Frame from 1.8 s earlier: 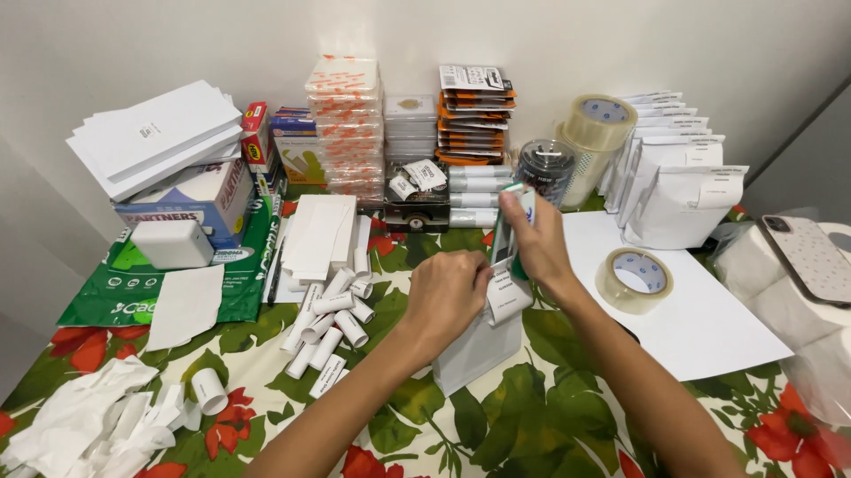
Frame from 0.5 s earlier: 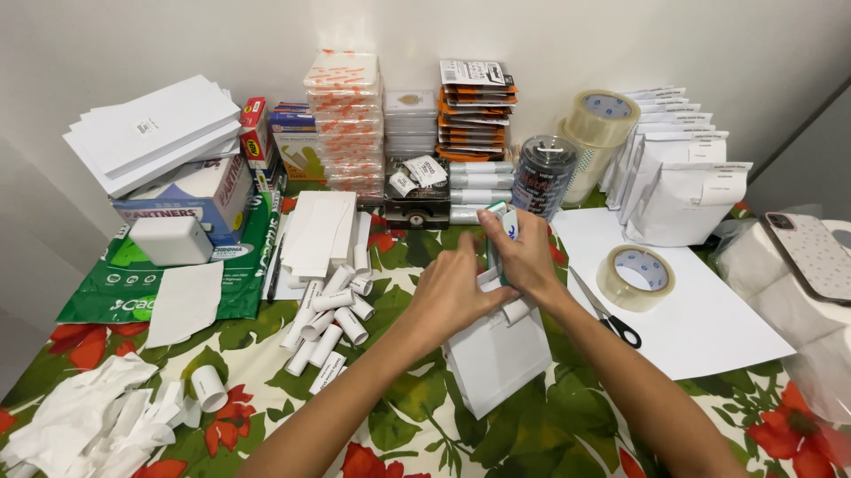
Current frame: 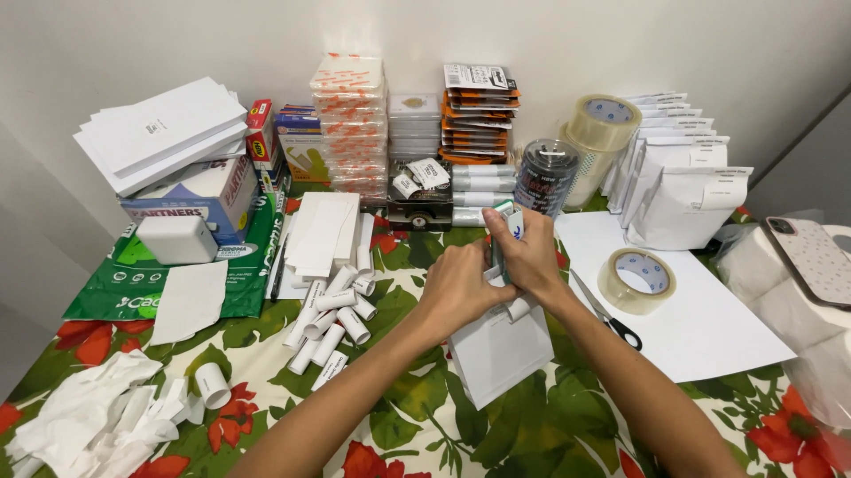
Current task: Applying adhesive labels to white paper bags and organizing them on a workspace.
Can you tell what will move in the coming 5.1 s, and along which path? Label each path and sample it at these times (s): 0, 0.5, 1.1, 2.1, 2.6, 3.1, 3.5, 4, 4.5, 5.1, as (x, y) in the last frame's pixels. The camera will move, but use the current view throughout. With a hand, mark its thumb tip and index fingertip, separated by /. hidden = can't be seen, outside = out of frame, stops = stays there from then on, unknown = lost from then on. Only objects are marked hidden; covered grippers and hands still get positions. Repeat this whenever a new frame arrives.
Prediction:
white paper bag with label: (500, 343) (502, 339) (501, 326) (499, 314) (499, 310) (509, 313) (505, 313) (492, 303) (498, 305) (501, 306)
green and white stapler: (504, 236) (504, 236) (520, 234) (527, 225) (530, 225) (531, 225) (527, 227) (517, 230) (523, 237) (533, 244)
left hand: (523, 298)/(487, 276) (521, 291)/(489, 274) (531, 290)/(499, 266) (523, 276)/(505, 244) (522, 274)/(508, 244) (506, 265)/(496, 260) (507, 266)/(499, 262) (484, 261)/(484, 250) (488, 268)/(487, 259) (497, 277)/(488, 259)
right hand: (488, 210)/(503, 241) (483, 210)/(500, 240) (499, 211)/(510, 235) (515, 194)/(526, 228) (518, 199)/(530, 231) (519, 199)/(531, 231) (517, 194)/(524, 223) (524, 195)/(512, 207) (523, 211)/(510, 211) (521, 229)/(513, 222)

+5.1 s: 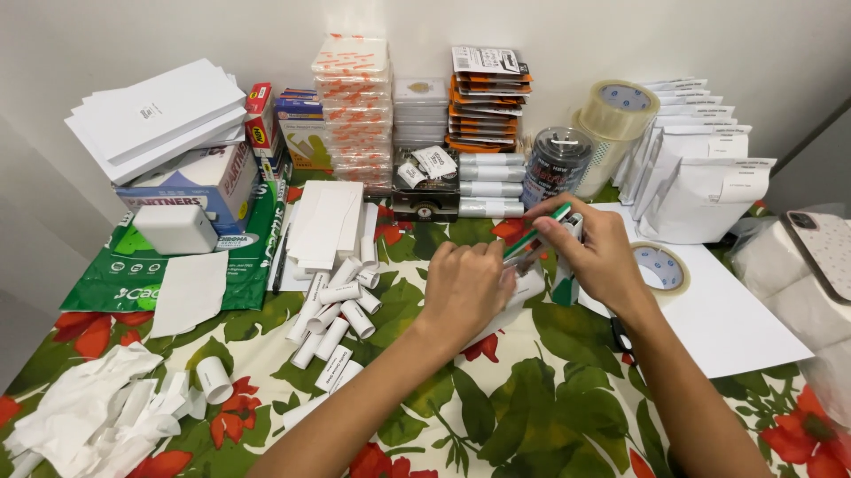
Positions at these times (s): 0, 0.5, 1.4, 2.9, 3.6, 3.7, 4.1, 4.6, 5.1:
white paper bag with label: (511, 305) (493, 311) (493, 353) (487, 360) hidden hidden hidden outside outside
green and white stapler: (549, 244) (593, 223) (570, 337) hidden (526, 318) stops
left hand: (507, 275)/(497, 257) (496, 272)/(489, 266) (504, 332)/(503, 322) (496, 325)/(490, 321) (562, 428)/(533, 432) (545, 426)/(529, 440) (446, 460)/(450, 461) outside (236, 438)/(241, 441)
right hand: (535, 227)/(527, 219) (611, 162)/(582, 182) (520, 294)/(544, 292) (514, 329)/(522, 328) (438, 267)/(442, 269) (421, 273)/(427, 276) (314, 323)/(323, 320) (143, 404)/(145, 403) (141, 376)/(137, 368)

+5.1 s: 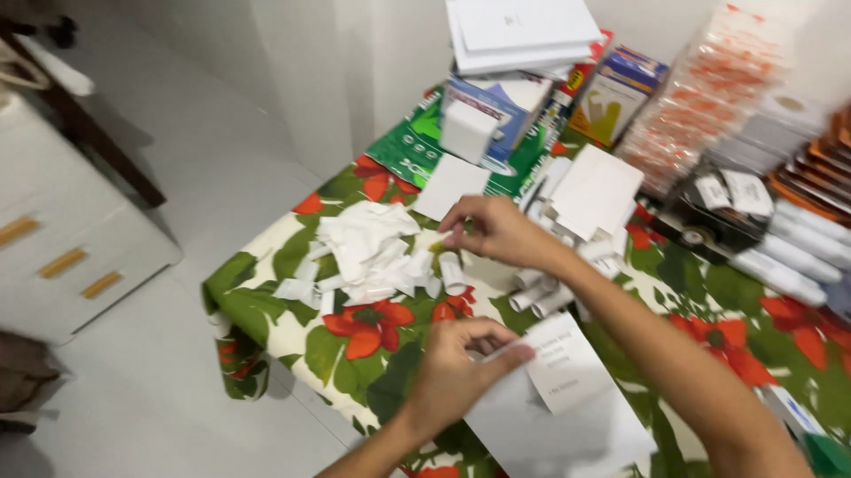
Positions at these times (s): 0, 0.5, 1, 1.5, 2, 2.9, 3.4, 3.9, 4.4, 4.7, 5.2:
white paper bag with label: (558, 409) (558, 407) (540, 389) (530, 386) (524, 400) (519, 409) (512, 410) (515, 411) (529, 414) (529, 412) (530, 401)
left hand: (533, 349)/(526, 352) (530, 335)/(525, 341) (519, 328)/(513, 338) (516, 326)/(512, 336) (514, 330)/(510, 335) (505, 337)/(502, 342) (510, 347)/(499, 357) (515, 354)/(496, 365) (521, 349)/(509, 360) (525, 354)/(515, 366) (520, 349)/(512, 357)
right hand: (443, 244)/(441, 236) (564, 334)/(554, 322) (550, 326)/(548, 324) (542, 329)/(544, 316) (534, 326)/(539, 332) (522, 333)/(528, 345) (524, 340)/(530, 350) (526, 354)/(539, 359) (535, 346)/(538, 354) (535, 351)/(539, 358) (575, 330)/(573, 334)

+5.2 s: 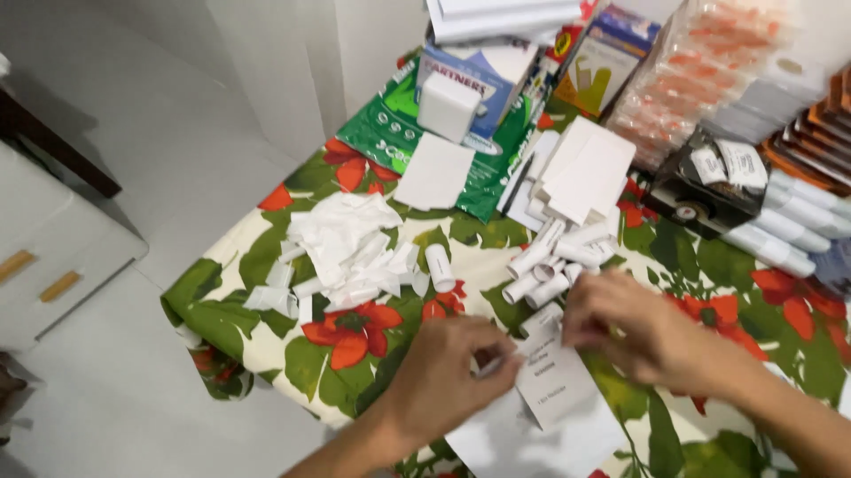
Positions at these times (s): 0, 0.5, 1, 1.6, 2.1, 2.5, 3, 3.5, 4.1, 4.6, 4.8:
white paper bag with label: (535, 418) (513, 410) (497, 407) (499, 415) (512, 447) (506, 456) (670, 470) (797, 427) (798, 427) (831, 428) (830, 428)
green and white stapler: (779, 378) (779, 378) (779, 378) (779, 378) (779, 378) (779, 378) (779, 378) (779, 378) (789, 415) outside outside
left hand: (520, 361)/(512, 369) (503, 349)/(493, 360) (489, 345)/(475, 359) (487, 364)/(476, 372) (493, 413)/(478, 424) (493, 403)/(480, 416) (712, 434)/(693, 440) (828, 397)/(814, 391) (830, 398)/(819, 390) (850, 396)/(822, 384) (843, 395)/(820, 383)
right hand: (578, 334)/(577, 341) (527, 350)/(523, 337) (568, 334)/(542, 338) (575, 291)/(578, 293) (374, 238)/(378, 240) (394, 264)/(390, 268) (716, 445)/(721, 441) outside (798, 410)/(814, 401) outside outside

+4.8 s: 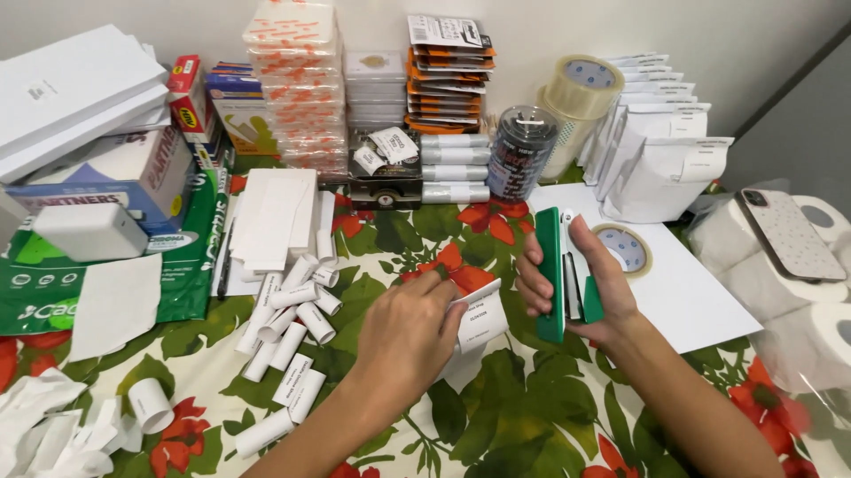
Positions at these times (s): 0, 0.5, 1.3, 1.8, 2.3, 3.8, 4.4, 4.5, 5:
white paper bag with label: (468, 336) (473, 323) (474, 328) (465, 333) (466, 383) (470, 365) (474, 362) (487, 368) (467, 359)
green and white stapler: (561, 272) (570, 288) (575, 263) (488, 263) (482, 264) (483, 245) (465, 228) (463, 228) (462, 221)
left hand: (462, 306)/(450, 305) (462, 306)/(450, 307) (465, 310)/(454, 308) (461, 304)/(448, 303) (461, 307)/(453, 300) (491, 309)/(451, 281) (457, 274)/(449, 283) (454, 276)/(446, 283) (479, 295)/(441, 272)
right hand: (575, 221)/(538, 263) (583, 234)/(555, 279) (580, 244)/(556, 250) (472, 240)/(482, 264) (463, 247)/(468, 268) (460, 221)/(472, 252) (428, 206)/(469, 235) (425, 202)/(466, 233) (427, 199)/(459, 232)

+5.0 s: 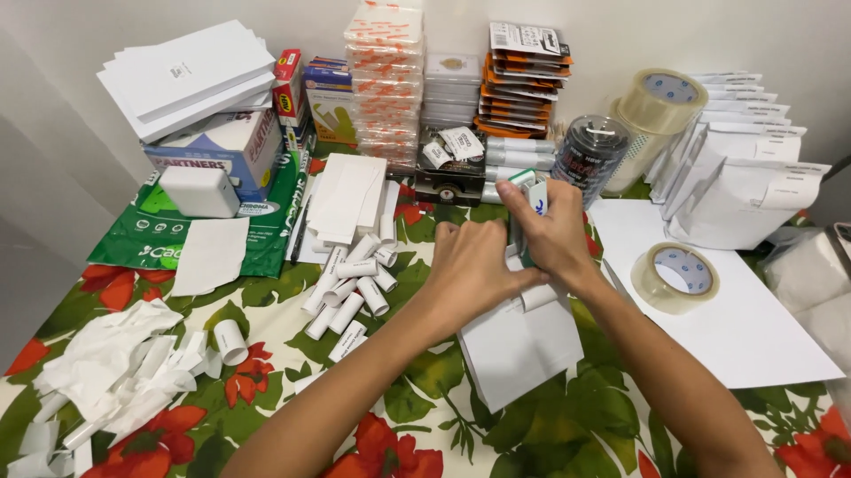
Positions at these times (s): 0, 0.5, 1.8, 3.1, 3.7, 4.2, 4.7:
white paper bag with label: (519, 339) (515, 323) (498, 303) (547, 303) (761, 235) (806, 207) (799, 199)
green and white stapler: (528, 212) (528, 203) (583, 170) hidden (537, 273) stops
left hand: (539, 279)/(503, 256) (522, 262)/(506, 240) (504, 250)/(502, 251) (559, 261)/(564, 261) (727, 246)/(712, 200) (785, 209)/(764, 196) (789, 204)/(743, 183)
right hand: (498, 186)/(524, 221) (503, 172)/(522, 206) (571, 119)/(581, 162) (605, 287)/(597, 259) outside outside (848, 208)/outside

